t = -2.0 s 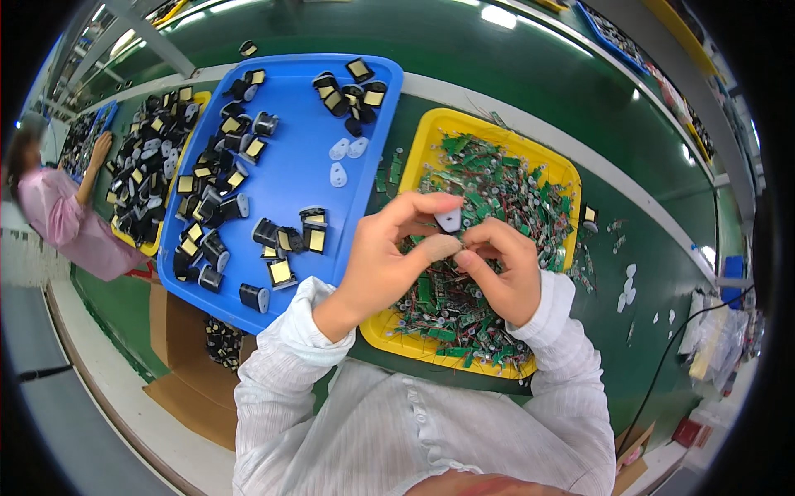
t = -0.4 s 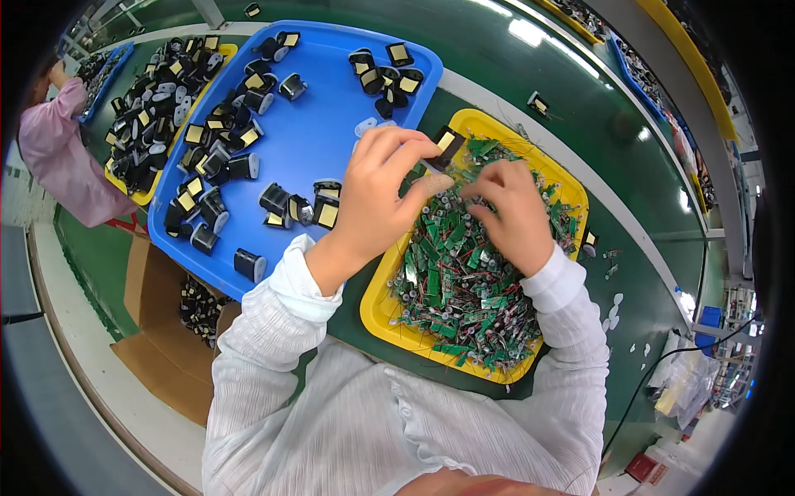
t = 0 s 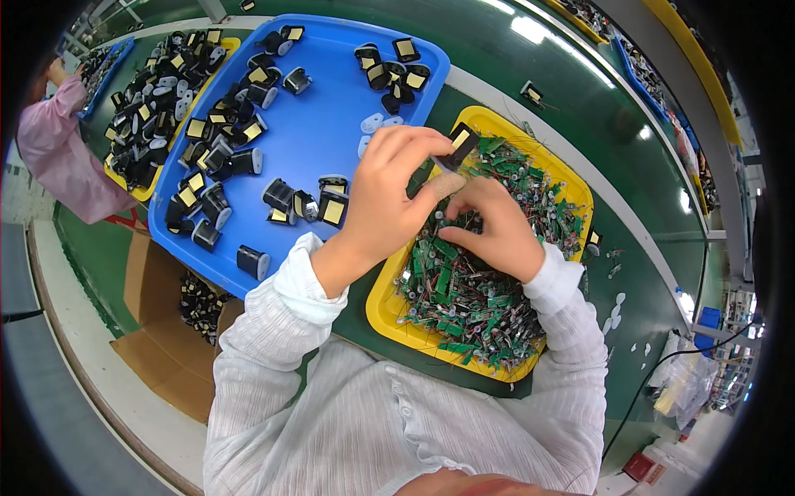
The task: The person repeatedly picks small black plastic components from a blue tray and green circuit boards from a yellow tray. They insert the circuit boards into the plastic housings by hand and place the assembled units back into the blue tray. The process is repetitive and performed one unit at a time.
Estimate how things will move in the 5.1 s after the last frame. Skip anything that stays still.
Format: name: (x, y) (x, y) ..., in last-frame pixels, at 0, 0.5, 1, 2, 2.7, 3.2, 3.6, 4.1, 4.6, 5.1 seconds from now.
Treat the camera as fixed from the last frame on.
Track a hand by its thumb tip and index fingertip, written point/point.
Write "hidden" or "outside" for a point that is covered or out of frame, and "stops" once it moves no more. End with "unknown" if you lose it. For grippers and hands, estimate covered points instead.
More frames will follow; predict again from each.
black plastic housing with grey cap: (458, 145) (498, 197) (504, 199) (495, 202) (490, 201) (474, 219) (480, 223) (480, 224) (483, 215) (480, 209)
green circuit board with wires: hidden (500, 228) (496, 228) (492, 222) (487, 220) (488, 233) (494, 230) (489, 231) (484, 233) (480, 233)
left hand: (449, 179)/(444, 152) (482, 233)/(482, 201) (484, 239)/(486, 209) (472, 214)/(481, 198) (474, 224)/(474, 199) (471, 206)/(472, 193) (476, 206)/(481, 200) (468, 215)/(478, 201) (479, 234)/(489, 196) (478, 234)/(490, 185)
right hand: (450, 233)/(462, 215) (505, 226)/(501, 225) (495, 227)/(496, 229) (493, 231)/(491, 219) (490, 227)/(487, 212) (493, 229)/(492, 225) (500, 226)/(498, 224) (496, 229)/(494, 224) (485, 236)/(485, 229) (477, 239)/(479, 225)

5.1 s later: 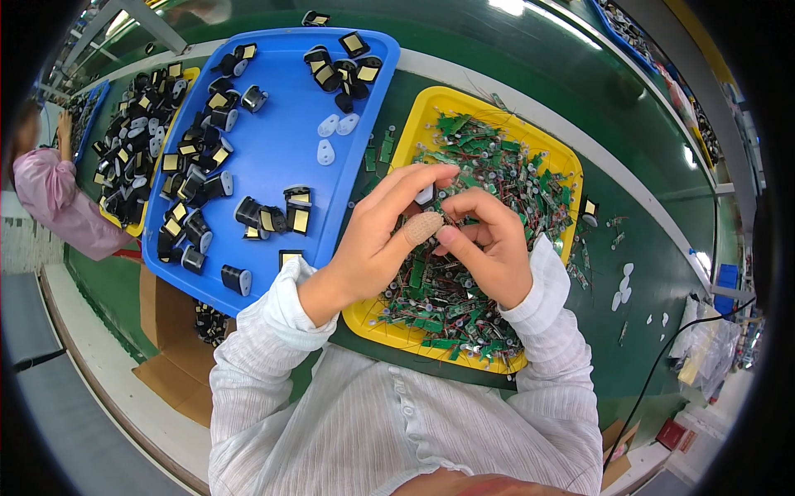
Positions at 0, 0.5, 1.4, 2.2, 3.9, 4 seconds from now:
black plastic housing with grey cap: (426, 200) (428, 207) (541, 79) (438, 44) stops
black plastic housing with grey cap: (253, 98) (253, 98) hidden (415, 180) (452, 190) (452, 191)
left hand: (437, 224)/(447, 170) (440, 230)/(454, 174) (279, 115)/(249, 98) (418, 187)/(417, 188) (452, 234)/(446, 199) (452, 233)/(446, 199)
right hand: (441, 230)/(443, 214) (441, 235)/(445, 220) (548, 91)/(548, 83) (490, 215)/(503, 208) (475, 226)/(494, 213) (474, 226)/(494, 213)

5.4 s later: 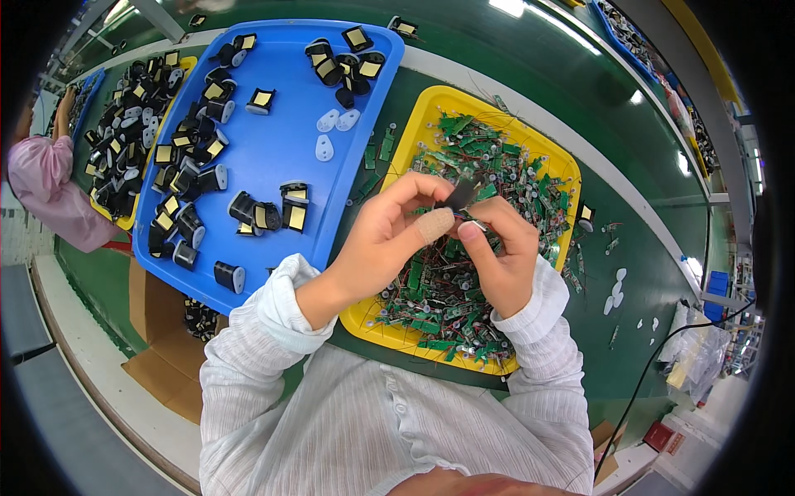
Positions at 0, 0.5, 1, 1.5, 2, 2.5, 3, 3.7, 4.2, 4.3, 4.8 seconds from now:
black plastic housing with grey cap: (457, 197) (460, 197) (463, 203) (461, 208) (438, 209) (444, 213) (442, 217) (440, 213) (443, 216) (448, 219) (442, 208)
green circuit board with wires: (467, 219) (464, 216) (459, 224) (455, 230) (465, 222) (467, 223) (468, 223) (461, 221) (460, 232) (461, 234) (449, 230)
left hand: (440, 216)/(453, 199) (442, 221)/(446, 196) (441, 233)/(442, 206) (440, 237)/(441, 210) (435, 211)/(440, 175) (438, 207)/(452, 181) (442, 209)/(452, 183) (440, 205)/(447, 180) (442, 225)/(450, 185) (446, 231)/(451, 187) (425, 226)/(456, 182)

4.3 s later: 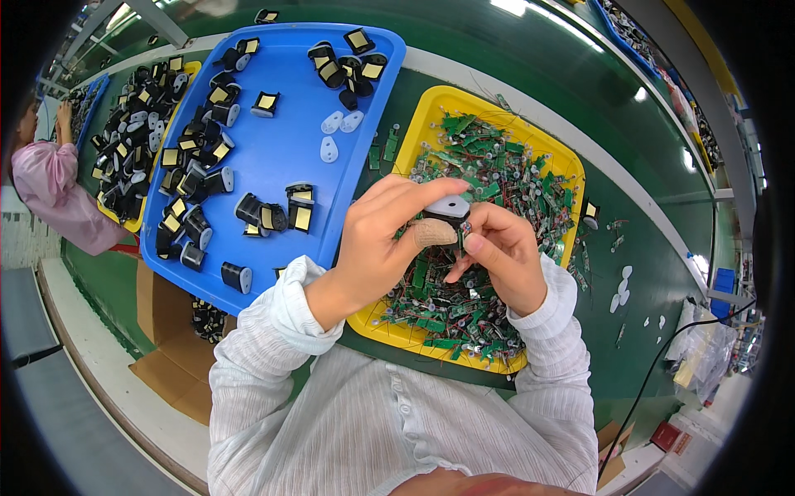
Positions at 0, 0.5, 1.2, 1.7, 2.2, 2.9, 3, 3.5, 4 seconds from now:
black plastic housing with grey cap: (447, 215) (442, 205) (415, 211) (553, 78) (499, 69) stops
black plastic housing with grey cap: (299, 193) (299, 193) (299, 193) (304, 198) (320, 129) (442, 182) (438, 181) (430, 174) (451, 192)
green circuit board with wires: hidden hidden hidden hidden hidden (510, 193) (514, 187) (512, 230) (494, 209)
left hand: (449, 229)/(454, 186) (429, 225)/(459, 181) (444, 237)/(458, 167) (285, 193)/(296, 190) (323, 151)/(310, 125) (440, 206)/(438, 185) (442, 208)/(435, 183) (432, 208)/(422, 177) (454, 228)/(445, 195)
right hand: (465, 239)/(459, 234) (454, 239)/(462, 231) (467, 243)/(469, 228) (565, 96)/(566, 90) (543, 160)/(546, 148) (508, 197)/(509, 176) (521, 187)/(523, 165) (520, 231)/(529, 222) (484, 218)/(499, 189)

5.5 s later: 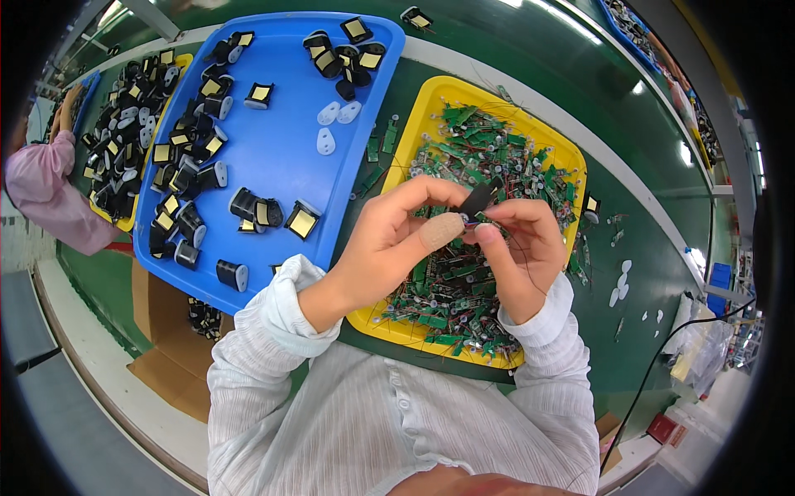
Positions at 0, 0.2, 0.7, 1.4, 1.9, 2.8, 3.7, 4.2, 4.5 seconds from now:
black plastic housing with grey cap: (476, 202) (461, 196) (457, 190) (455, 227) (454, 227) (455, 223) (462, 210) (445, 213) (535, 110)
green circuit board with wires: (483, 222) (466, 227) (472, 219) (479, 222) (478, 225) (463, 230) (465, 227) hidden hidden
left hand: (454, 225)/(470, 201) (445, 216)/(446, 199) (455, 226)/(445, 180) (448, 220)/(459, 196) (450, 220)/(454, 194) (451, 230)/(469, 195) (455, 237)/(477, 178) (463, 234)/(482, 185) (298, 115)/(275, 90)
right hand: (478, 235)/(490, 210) (470, 233)/(478, 205) (475, 227)/(478, 206) (484, 234)/(486, 220) (481, 236)/(481, 214) (460, 252)/(468, 251) (469, 241)/(473, 230) (466, 234)/(473, 220) (553, 139)/(556, 123)

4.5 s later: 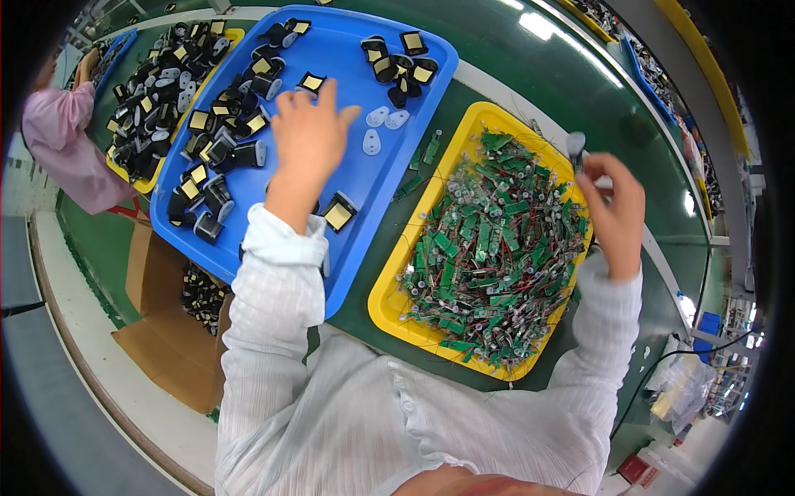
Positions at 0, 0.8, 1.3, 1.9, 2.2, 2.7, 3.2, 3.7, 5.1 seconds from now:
black plastic housing with grey cap: (576, 151) (559, 109) stops
black plastic housing with grey cap: (311, 84) (478, 165) (486, 166) (511, 202) (514, 200) (513, 201) (515, 206) (512, 216) (493, 210)
green circuit board with wires: hidden hidden (513, 223) (509, 235) (506, 233) (503, 235) (502, 238) hidden (512, 237)
left hand: (352, 111)/(334, 82) (471, 186)/(463, 160) (472, 185)/(476, 161) (500, 243)/(499, 210) (498, 236)/(500, 210) (497, 235)/(498, 210) (499, 238)/(498, 215) (490, 236)/(495, 218) (484, 228)/(493, 196)
right hand: (579, 178)/(584, 164) (509, 218)/(506, 196) (507, 229)/(501, 213) (514, 248)/(522, 229) (518, 257)/(520, 228) (516, 259)/(517, 230) (514, 263)/(514, 235) (489, 258)/(507, 235) (511, 252)/(516, 235)

